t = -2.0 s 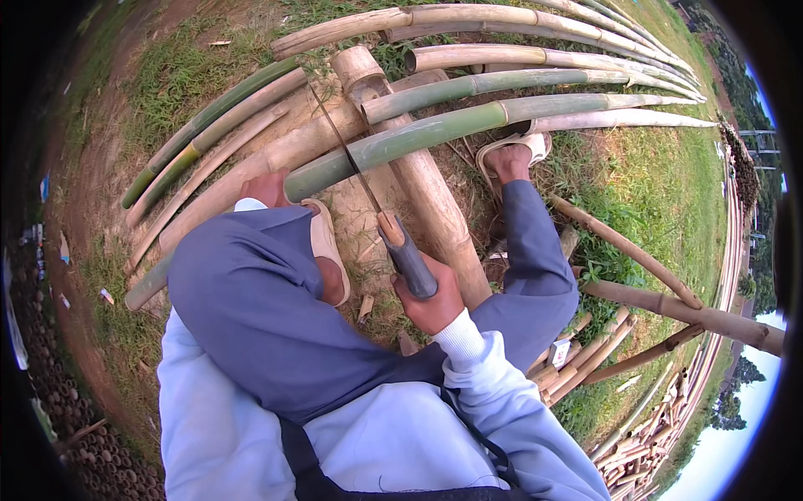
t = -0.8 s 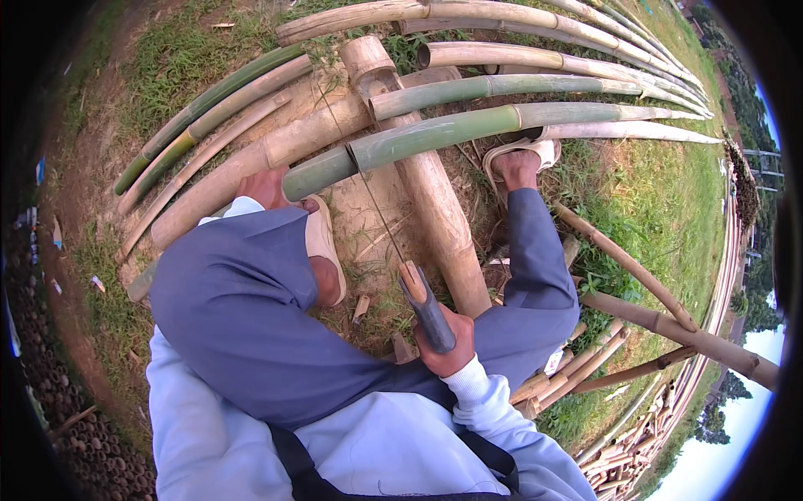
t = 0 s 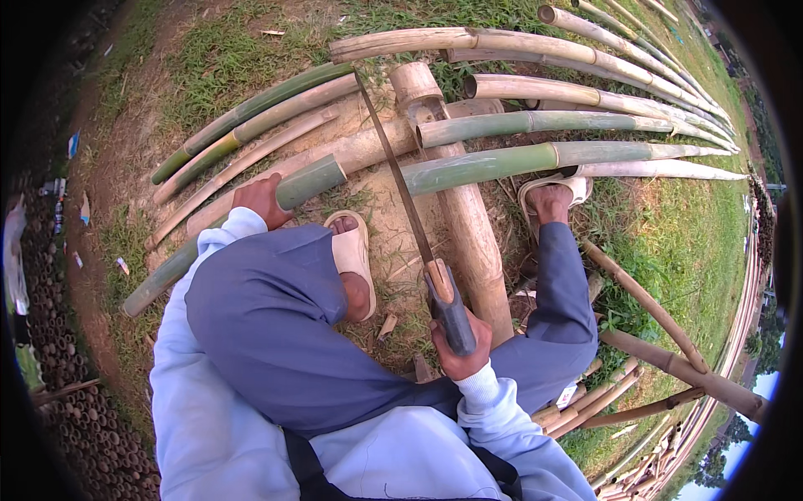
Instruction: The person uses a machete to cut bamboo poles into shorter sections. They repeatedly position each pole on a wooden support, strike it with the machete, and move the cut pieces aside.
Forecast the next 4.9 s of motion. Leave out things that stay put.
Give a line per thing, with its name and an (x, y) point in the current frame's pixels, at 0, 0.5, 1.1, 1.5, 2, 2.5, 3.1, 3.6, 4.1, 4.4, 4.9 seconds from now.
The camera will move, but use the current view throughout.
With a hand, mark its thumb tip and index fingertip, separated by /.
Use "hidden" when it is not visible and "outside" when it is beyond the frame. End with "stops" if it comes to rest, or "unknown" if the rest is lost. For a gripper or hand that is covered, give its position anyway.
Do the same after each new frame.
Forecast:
hand saw with wooden handle: (419, 238) (501, 200) (580, 224) (621, 246) (628, 261) (596, 222) (591, 171) (580, 167) (601, 173) (622, 187) (628, 200)
long green bamboo pole: (552, 155) (552, 155) (552, 151) (579, 147) (578, 138) (516, 154) (480, 159) stops
short green bamboo section: (245, 215) (244, 139) (258, 154) stops
thin tan bamboo measuring stick: (236, 168) (236, 168) (236, 168) (236, 168) (236, 168) (236, 168) (219, 178) (238, 173) (229, 155) (241, 164) (255, 209)
left hand: (287, 213)/(276, 180) (311, 126)/(306, 100) (466, 168)/(456, 137) (490, 181)/(490, 144) (428, 168)/(429, 134) (218, 259)/(223, 220) (278, 160)/(272, 161) (269, 162)/(268, 163) (257, 157)/(249, 132) (309, 151)/(311, 105) (357, 193)/(357, 160)
right hand: (433, 326)/(438, 315) (496, 341)/(498, 346) (535, 355)/(535, 358) (565, 368)/(561, 371) (571, 372)/(569, 375) (557, 352)/(558, 359) (565, 318)/(590, 291) (562, 312)/(572, 291) (573, 321)/(575, 325) (579, 340)/(580, 346) (585, 346)/(584, 351)

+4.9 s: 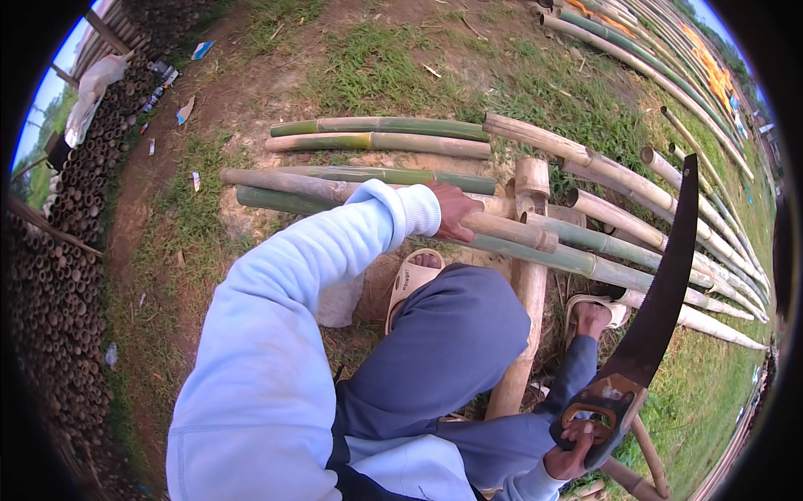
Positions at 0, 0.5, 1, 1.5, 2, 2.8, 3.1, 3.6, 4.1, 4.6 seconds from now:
hand saw with wooden handle: (659, 319) (655, 322) (568, 328) (571, 328) (552, 325) (502, 335) (512, 287) (509, 300) (499, 314) (504, 333)
thin tan bamboo measuring stick: (395, 204) (397, 199) (412, 214) (400, 213) (381, 210) (370, 207) (372, 206) (381, 206) (358, 202) (366, 204)
left hand: (469, 238)/(477, 214) (490, 243)/(493, 217) (479, 247)/(482, 221) (475, 253)/(479, 221) (446, 243)/(446, 219) (434, 241)/(436, 215) (435, 243)/(438, 216) (435, 247)/(437, 217) (425, 238)/(427, 209) (437, 242)/(438, 217)
right hand: (589, 425)/(586, 431) (586, 422)/(585, 425) (540, 423)/(547, 420) (533, 424)/(543, 421) (518, 421)/(527, 417) (473, 418)/(482, 413) (480, 354)/(488, 348) (482, 356)/(490, 351) (471, 383)/(478, 372) (474, 407)/(483, 396)

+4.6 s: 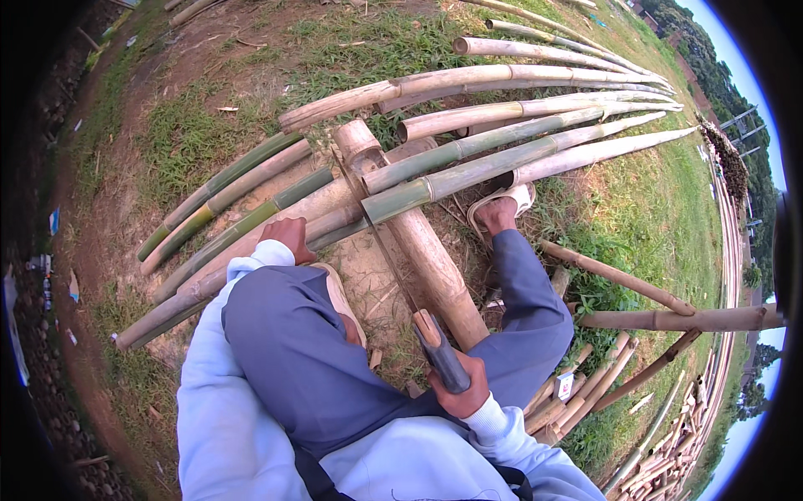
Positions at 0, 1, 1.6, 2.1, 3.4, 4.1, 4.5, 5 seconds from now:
hand saw with wooden handle: (406, 294) (412, 305) (417, 309) (412, 296) (435, 340) (386, 259) (398, 277) (401, 282)
short green bamboo section: hidden hidden hidden hidden hidden (262, 259) (229, 278) (232, 277)
thin tan bamboo measuring stick: (232, 269) (231, 270) (234, 269) (238, 268) (233, 270) (225, 265) (216, 274) (216, 274)
left hand: (309, 254)/(297, 233) (306, 254)/(291, 232) (306, 258)/(292, 235) (311, 257)/(296, 236) (308, 257)/(293, 236) (292, 228)/(274, 226) (299, 263)/(287, 232) (301, 263)/(285, 237)
right hand: (429, 372)/(430, 358) (437, 382)/(435, 367) (448, 389)/(443, 368) (439, 369)/(438, 357) (462, 414)/(458, 395) (413, 327)/(412, 306) (422, 350)/(426, 340) (429, 354)/(429, 339)

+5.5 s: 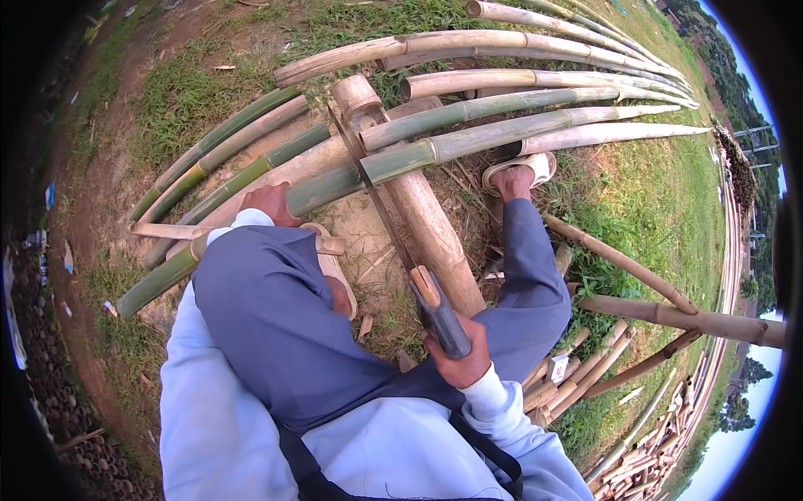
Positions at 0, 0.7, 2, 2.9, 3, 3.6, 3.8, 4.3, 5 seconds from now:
hand saw with wooden handle: (405, 257) (434, 295) (385, 191) (381, 187) (372, 177) (418, 279) (396, 228) (414, 260) (381, 176)
long green bamboo pole: (442, 148) (441, 144) (446, 142) (450, 151) (447, 150) (445, 147) (445, 147) (442, 145) (458, 147)
short green bamboo section: (226, 233) (228, 229) (235, 222) (238, 226) (234, 227) (226, 228) (231, 226) (228, 230) (235, 218)
right hand: (426, 338)/(428, 318) (464, 380)/(460, 351) (401, 270)/(408, 264) (408, 280)/(408, 268) (395, 258)/(401, 251) (430, 348)/(434, 326) (412, 292)/(418, 285) (434, 332)/(435, 313) (389, 247)/(399, 244)

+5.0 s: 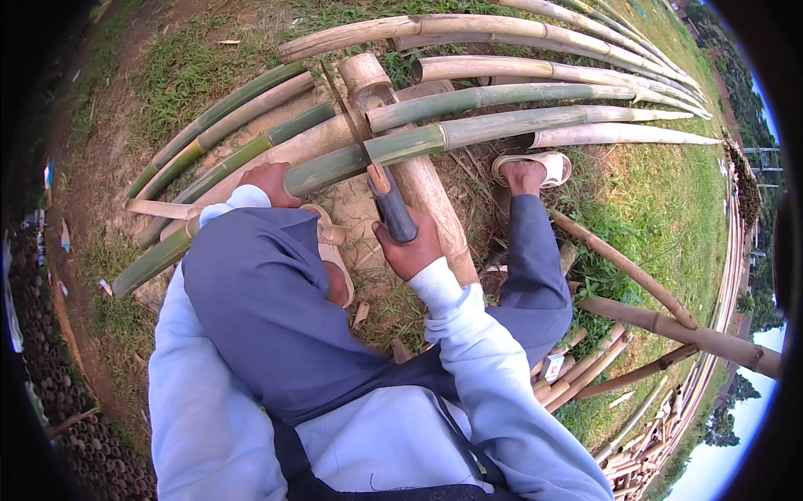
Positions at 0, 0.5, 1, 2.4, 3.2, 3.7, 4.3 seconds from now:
hand saw with wooden handle: (370, 164) (369, 174) (382, 206) (384, 221) (413, 265) (408, 265) (397, 215)
long green bamboo pole: (452, 134) (445, 134) (441, 136) (439, 132) (441, 134) (442, 134) (492, 122)
short green bamboo section: (223, 209) (220, 217) (224, 224) (217, 220) (225, 223) (225, 222) (203, 215)
left hand: (290, 209)/(282, 177) (292, 208)/(283, 179) (295, 212)/(283, 182) (286, 213)/(278, 182) (287, 220)/(281, 186) (287, 215)/(281, 183) (255, 196)/(243, 161)
right hand: (378, 239)/(389, 236) (393, 246)/(403, 245) (408, 275)/(412, 264) (409, 294)/(411, 279) (434, 331)/(434, 315) (429, 330)/(427, 308) (433, 310)/(437, 303)

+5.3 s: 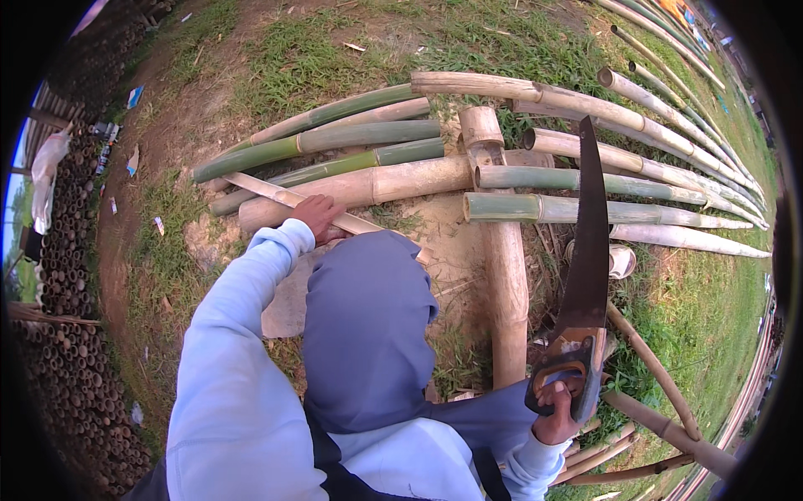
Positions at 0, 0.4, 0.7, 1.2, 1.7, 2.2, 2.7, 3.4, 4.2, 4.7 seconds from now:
hand saw with wooden handle: (587, 282) (605, 279) (612, 275) (617, 290) (652, 323) (661, 335) (654, 295) (648, 279) (649, 277) (654, 282)
long green bamboo pole: (615, 213) (615, 213) (615, 213) (615, 213) (626, 217) (626, 218) (543, 199) (482, 200) stops
thin tan bamboo measuring stick: (324, 213) (337, 215) (333, 203) (360, 238) (398, 236) (437, 234) (437, 234) (350, 238) (345, 250) (299, 215)
left hand: (332, 230)/(340, 212) (373, 234)/(352, 217) (392, 220)/(368, 203) (386, 241)/(380, 227) (502, 229)/(501, 192) (480, 218)/(485, 185) (258, 225)/(262, 190) (367, 251)/(366, 225) (379, 261)/(379, 230) (361, 226)/(354, 190)
right hand: (561, 385)/(567, 383) (572, 387)/(577, 385) (578, 385)/(580, 389) (579, 387)/(580, 391) (603, 408)/(599, 418) (608, 413)/(614, 406) (606, 392)/(607, 393) stops

